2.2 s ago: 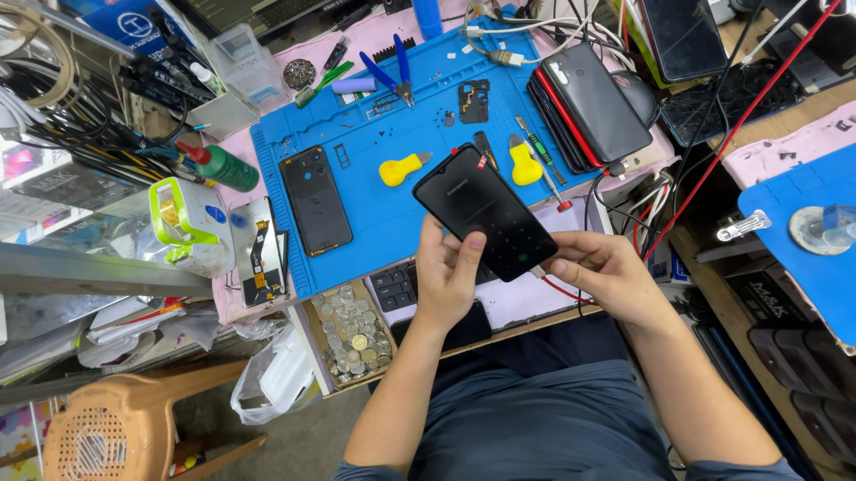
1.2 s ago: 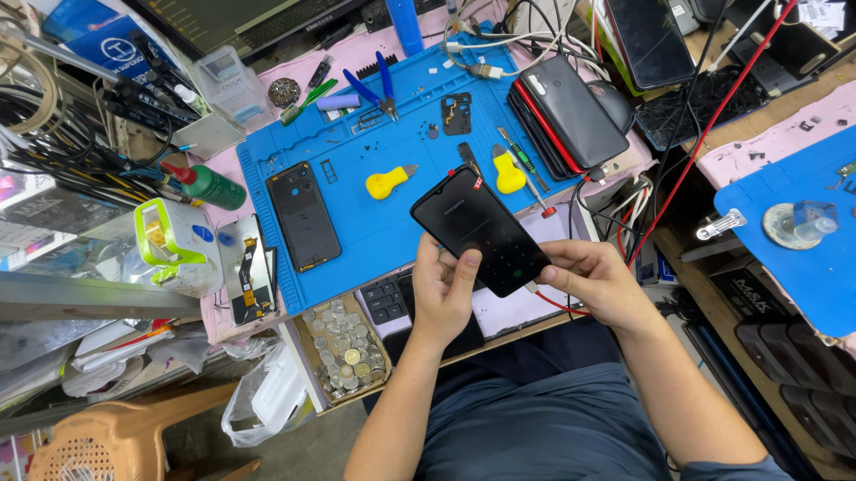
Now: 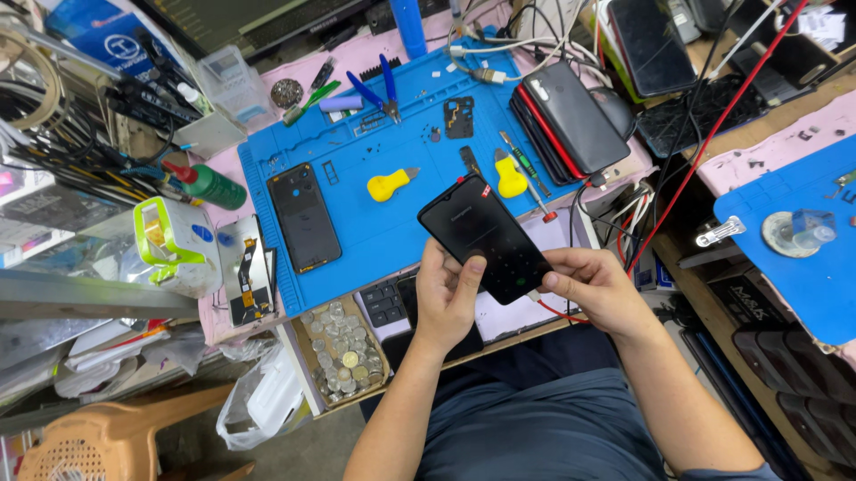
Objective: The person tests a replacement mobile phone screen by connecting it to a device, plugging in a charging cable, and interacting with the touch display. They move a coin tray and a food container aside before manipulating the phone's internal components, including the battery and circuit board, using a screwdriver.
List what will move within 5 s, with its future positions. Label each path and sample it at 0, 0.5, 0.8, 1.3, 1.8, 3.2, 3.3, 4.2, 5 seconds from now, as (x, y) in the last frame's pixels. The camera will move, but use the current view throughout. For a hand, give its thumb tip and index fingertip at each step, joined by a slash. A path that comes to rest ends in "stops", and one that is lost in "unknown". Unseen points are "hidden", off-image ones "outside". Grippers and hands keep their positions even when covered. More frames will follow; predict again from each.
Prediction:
black smartphone with open back: (484, 239) (486, 233) (470, 220) (448, 204) (446, 208) (464, 209) stops
left hand: (480, 258)/(469, 236) (480, 253)/(471, 227) (462, 233)/(450, 207) (439, 217)/(426, 191) (439, 217)/(426, 191) (451, 220)/(440, 186) stops
right hand: (547, 279)/(530, 261) (549, 277)/(531, 260) (553, 270)/(534, 252) (558, 268)/(540, 251) (545, 273)/(526, 253) (528, 287)/(525, 230) stops

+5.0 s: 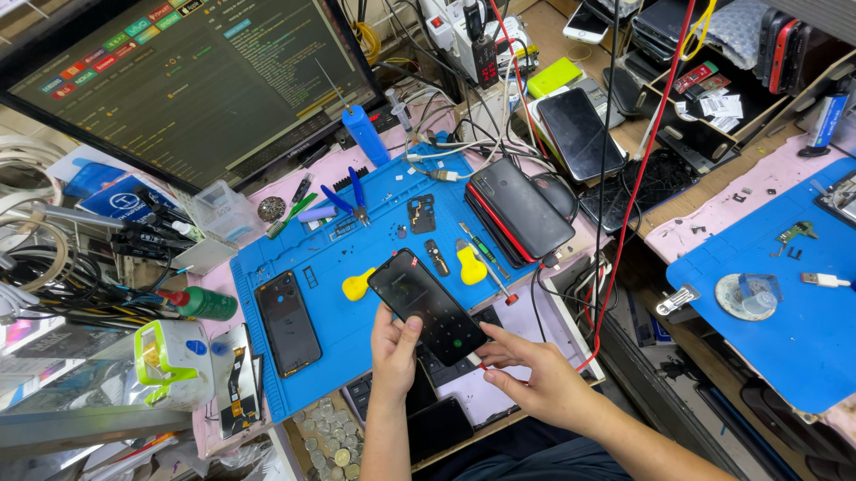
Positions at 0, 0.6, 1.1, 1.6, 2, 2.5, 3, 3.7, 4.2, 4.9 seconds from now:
red charging cable: (484, 369) (484, 369) (484, 369) (484, 369) (484, 369) (484, 369) (484, 369) (489, 374) (491, 373) (565, 392)
left hand: (417, 318)/(409, 287) (418, 318)/(410, 286) (420, 319)/(414, 289) (420, 321)/(416, 291) (421, 323)/(419, 295) (423, 326)/(424, 302) (432, 320)/(429, 305) (423, 322)/(421, 298) (426, 320)/(422, 299) (396, 314)/(399, 285)
right hand: (487, 377)/(481, 322) (488, 376)/(483, 321) (486, 382)/(480, 314) (486, 383)/(482, 316) (485, 378)/(485, 315) (486, 371)/(487, 315) (481, 365)/(490, 312) (470, 359)/(477, 358) (475, 358)/(482, 363) (486, 416)/(482, 389)

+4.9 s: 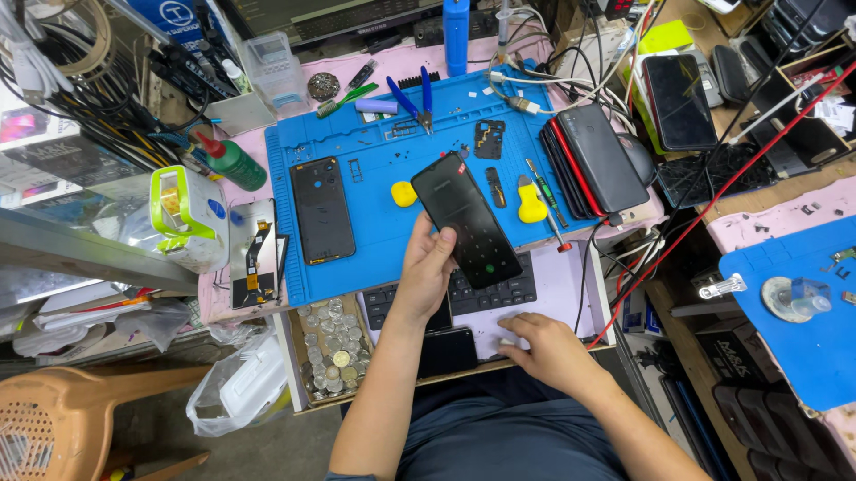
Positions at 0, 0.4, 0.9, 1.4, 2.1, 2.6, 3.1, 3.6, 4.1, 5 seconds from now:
black smartphone with open back: (465, 220) (471, 243) (485, 253) (458, 274) (455, 279) (447, 268) (439, 288) (439, 279) (413, 255) (414, 248)
red charging cable: (593, 343) (547, 400) stops
left hand: (450, 229)/(454, 201) (453, 247)/(463, 213) (471, 260)/(444, 236) (434, 317)/(465, 245) (428, 315)/(469, 251) (416, 300)/(456, 241) (430, 321)/(417, 265) (441, 312)/(412, 276) (428, 275)/(389, 259) (406, 290)/(406, 274)
right hand: (502, 350)/(502, 324) (520, 323)/(522, 273) (511, 313)/(516, 286) (464, 364)/(472, 337) (511, 329)/(506, 297) (502, 339)/(500, 309) (514, 317)/(495, 304) (511, 296)/(497, 287) (483, 285)/(478, 270) (483, 279)/(478, 256)

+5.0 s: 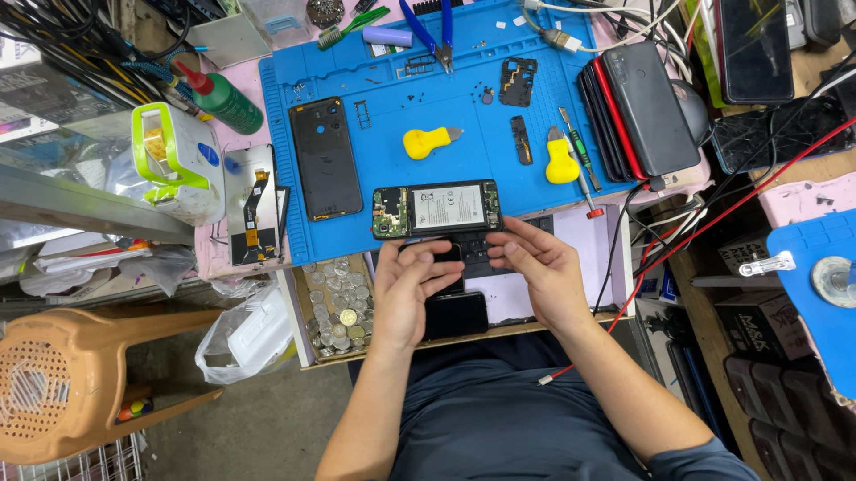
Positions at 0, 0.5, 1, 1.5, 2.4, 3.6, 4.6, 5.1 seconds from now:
black smartphone with open back: (436, 210) (437, 206) (437, 206) (432, 209) (456, 203) (422, 167) (432, 172) (434, 176)
left hand: (424, 255)/(424, 237) (405, 239)/(424, 240) (428, 247)/(403, 183) (434, 249)/(420, 165) (442, 250)/(474, 145) (421, 156)/(403, 103) (435, 158)/(421, 104) (440, 164)/(420, 109)
right hand: (509, 246)/(505, 219) (498, 256)/(502, 216) (498, 260)/(502, 216) (493, 253)/(502, 209) (479, 242)/(486, 166) (463, 169)/(458, 165) (467, 175)/(470, 172) (472, 182)/(476, 177)

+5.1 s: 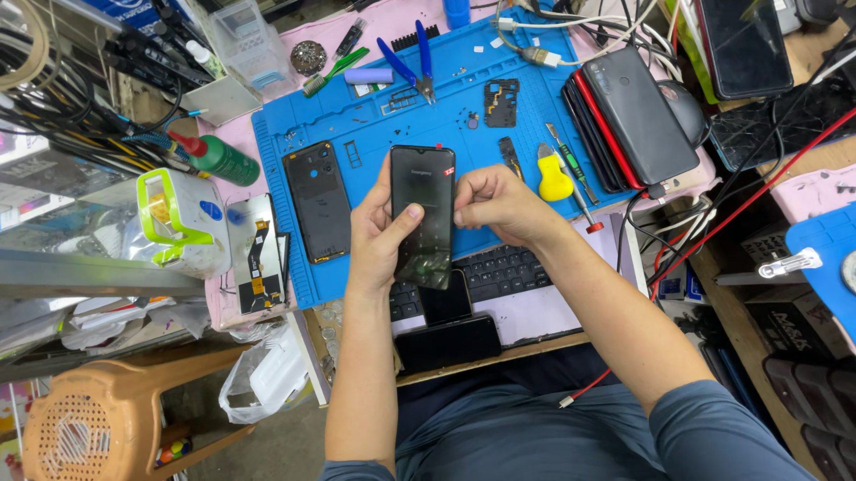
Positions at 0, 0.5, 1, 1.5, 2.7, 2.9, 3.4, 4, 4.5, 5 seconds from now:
left hand: (423, 207)/(400, 154) (415, 213)/(394, 158) (414, 213)/(393, 158) (411, 213)/(389, 159) (411, 212)/(389, 158) (412, 212)/(389, 158) (412, 212)/(388, 156) (412, 213)/(388, 157) (377, 208)/(371, 155) (397, 216)/(370, 158)

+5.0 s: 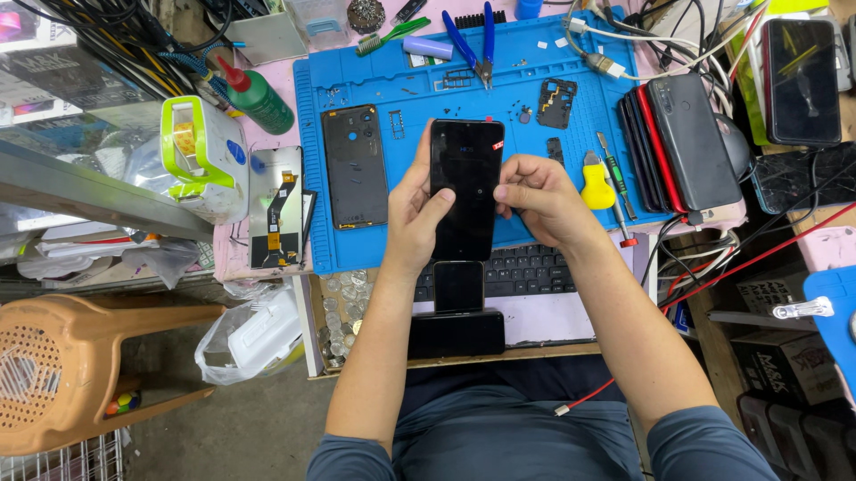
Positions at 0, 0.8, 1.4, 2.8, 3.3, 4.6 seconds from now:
black smartphone with open back: (464, 190) (464, 191) (466, 186) (470, 183) (467, 180) (427, 187)
left hand: (451, 190)/(433, 125) (454, 191)/(432, 126) (459, 209)/(431, 122) (459, 228)/(428, 119) (496, 221)/(427, 117) (407, 189)/(448, 160)
right hand: (498, 191)/(503, 189) (498, 192)/(504, 189) (503, 184)/(507, 183) (508, 177)/(508, 176) (504, 179)/(505, 177) (498, 192)/(486, 184)

